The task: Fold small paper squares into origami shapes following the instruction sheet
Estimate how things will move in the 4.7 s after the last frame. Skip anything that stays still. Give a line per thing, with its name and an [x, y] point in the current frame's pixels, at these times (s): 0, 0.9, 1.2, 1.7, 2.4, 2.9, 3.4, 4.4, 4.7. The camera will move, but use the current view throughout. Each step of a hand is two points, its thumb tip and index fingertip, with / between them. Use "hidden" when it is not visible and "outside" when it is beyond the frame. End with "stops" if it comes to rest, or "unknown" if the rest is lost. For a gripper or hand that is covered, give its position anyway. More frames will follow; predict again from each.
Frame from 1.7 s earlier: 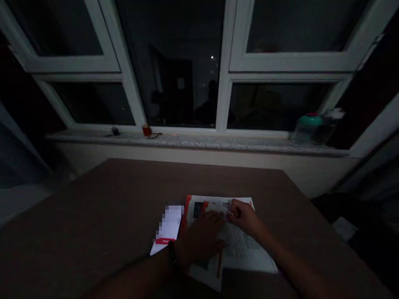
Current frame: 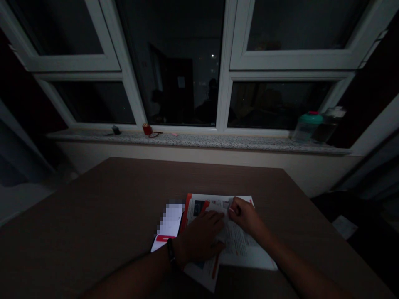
printed paper sheet with orange border: [209, 248] [210, 249] [209, 249] [211, 238] [211, 238] [212, 233] stops
small pink paper cutter: [232, 208] [231, 215] [229, 210] [230, 214] [230, 206] [230, 220] [229, 213] [229, 217] [227, 225]
left hand: [225, 249]/[228, 227] [226, 248]/[229, 227] [226, 247]/[228, 228] [223, 237]/[226, 220] [224, 237]/[227, 223] [226, 240]/[225, 216] [225, 240]/[225, 216] [224, 236]/[224, 215] [223, 235]/[225, 215]
right hand: [232, 211]/[235, 214] [233, 218]/[234, 221] [232, 213]/[231, 217] [231, 217]/[232, 220] [232, 207]/[232, 211] [232, 226]/[231, 227] [229, 215]/[231, 221] [229, 218]/[230, 220] [229, 231]/[231, 230]

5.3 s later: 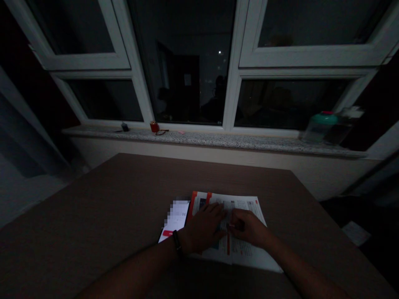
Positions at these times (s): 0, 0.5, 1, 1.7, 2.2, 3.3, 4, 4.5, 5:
printed paper sheet with orange border: [219, 228] [218, 229] [217, 227] [218, 227] [219, 224] [219, 222] [217, 218] stops
small pink paper cutter: [233, 223] [234, 214] [233, 216] [233, 219] [233, 217] [232, 217] [230, 225] stops
left hand: [227, 234]/[229, 213] [222, 241]/[230, 217] [223, 243]/[229, 216] [224, 243]/[230, 216] [226, 240]/[228, 214] [226, 231]/[230, 214] [225, 227]/[230, 213] [225, 231]/[229, 211] [226, 234]/[229, 211]
right hand: [234, 230]/[236, 228] [234, 217]/[238, 219] [235, 220]/[237, 221] [234, 226]/[237, 225] [235, 221]/[236, 221] [234, 224]/[236, 224] [233, 234]/[236, 234] stops

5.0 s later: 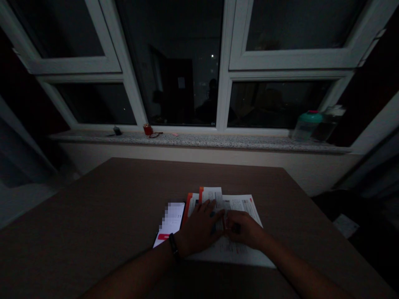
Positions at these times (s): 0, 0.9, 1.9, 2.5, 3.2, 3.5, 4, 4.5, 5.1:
printed paper sheet with orange border: [213, 218] [217, 220] [219, 228] [220, 230] [221, 233] [221, 233] [222, 234] [222, 246] [217, 242]
small pink paper cutter: [227, 223] [230, 214] [229, 221] [229, 215] stops
left hand: [222, 234]/[225, 211] [214, 223]/[224, 214] [204, 219]/[204, 202] [204, 220]/[207, 204] [210, 236]/[224, 216] [211, 235]/[222, 215] [209, 237]/[227, 216] [215, 240]/[226, 214] [209, 220]/[217, 209]
right hand: [229, 233]/[232, 233] [229, 219]/[232, 220] [228, 225]/[231, 225] [228, 220]/[231, 221] [227, 218]/[230, 219] [227, 218]/[230, 219] [231, 214]/[234, 215] [228, 218]/[231, 219] [228, 215]/[232, 217]

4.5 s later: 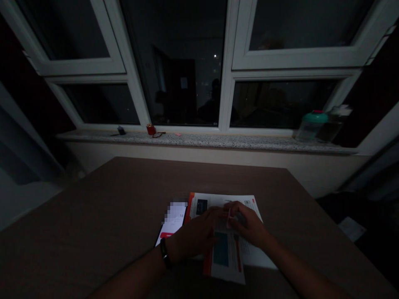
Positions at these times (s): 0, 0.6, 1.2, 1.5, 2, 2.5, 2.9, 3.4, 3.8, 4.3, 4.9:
printed paper sheet with orange border: [224, 246] [219, 241] [221, 227] [218, 221] [223, 231] [224, 232] [225, 230] [225, 230] [223, 228] [224, 231] [226, 243]
small pink paper cutter: [231, 216] [230, 215] [239, 208] [237, 206] [239, 205] [242, 208] [240, 203] [240, 198] [245, 200] [240, 213] [248, 212]
left hand: [217, 240]/[228, 214] [211, 220]/[220, 209] [214, 239]/[219, 214] [208, 227]/[224, 217] [216, 243]/[225, 225] [219, 247]/[226, 224] [219, 246]/[226, 224] [219, 246]/[226, 224] [223, 248]/[228, 224] [215, 226]/[220, 217] [218, 230]/[219, 224]
right hand: [230, 218]/[233, 219] [230, 215]/[234, 217] [239, 204]/[242, 207] [237, 207]/[240, 209] [240, 207]/[242, 208] [241, 209]/[243, 211] [240, 205]/[239, 206] [241, 203]/[240, 203] [244, 206]/[243, 204] [241, 223]/[235, 218] [248, 219]/[247, 217]

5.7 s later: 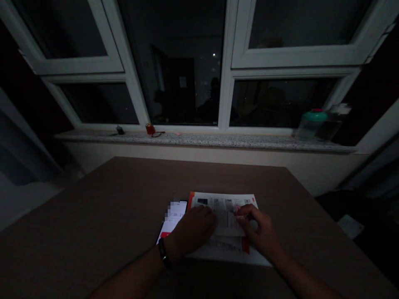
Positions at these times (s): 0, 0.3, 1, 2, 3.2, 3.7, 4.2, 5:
printed paper sheet with orange border: [225, 226] [226, 227] [226, 235] [225, 234] [223, 231] [222, 225] [222, 223] [222, 231]
small pink paper cutter: [239, 212] [240, 208] [236, 210] [229, 213] hidden hidden hidden hidden
left hand: [214, 226]/[216, 223] [212, 230]/[220, 217] [222, 263]/[225, 222] [223, 257]/[225, 215] [212, 213]/[214, 214] [214, 219]/[217, 217] [218, 229]/[221, 221] [216, 223]/[220, 222]
right hand: [241, 217]/[239, 219] [242, 210]/[241, 213] [239, 213]/[236, 215] [230, 216]/[229, 216] [231, 215]/[232, 218] [228, 220]/[226, 222] [227, 224]/[224, 226] [227, 224]/[223, 221]

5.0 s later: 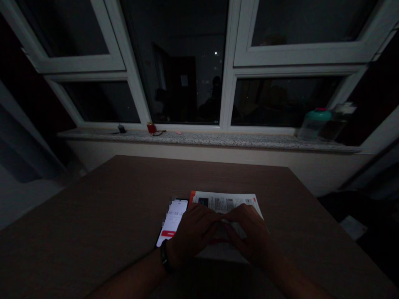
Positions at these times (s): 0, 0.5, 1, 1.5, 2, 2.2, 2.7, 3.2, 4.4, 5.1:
printed paper sheet with orange border: [223, 231] [227, 230] [226, 228] [225, 230] [224, 232] [224, 232] [223, 233] [223, 229] [219, 223] [223, 226]
left hand: [217, 222]/[221, 221] [212, 215]/[217, 211] [211, 212]/[216, 210] [213, 217]/[215, 212] [212, 218]/[213, 215] [211, 218]/[213, 215] [210, 220]/[212, 217] [211, 219]/[210, 218] [206, 220]/[213, 215] [217, 232]/[224, 222]
right hand: [228, 223]/[223, 220] [236, 207]/[235, 211] [233, 205]/[233, 210] [232, 208]/[232, 212] [230, 214]/[230, 208] [230, 217]/[229, 209] [230, 217]/[229, 219] [229, 214]/[229, 217] [227, 224]/[223, 213] [228, 239]/[220, 216]

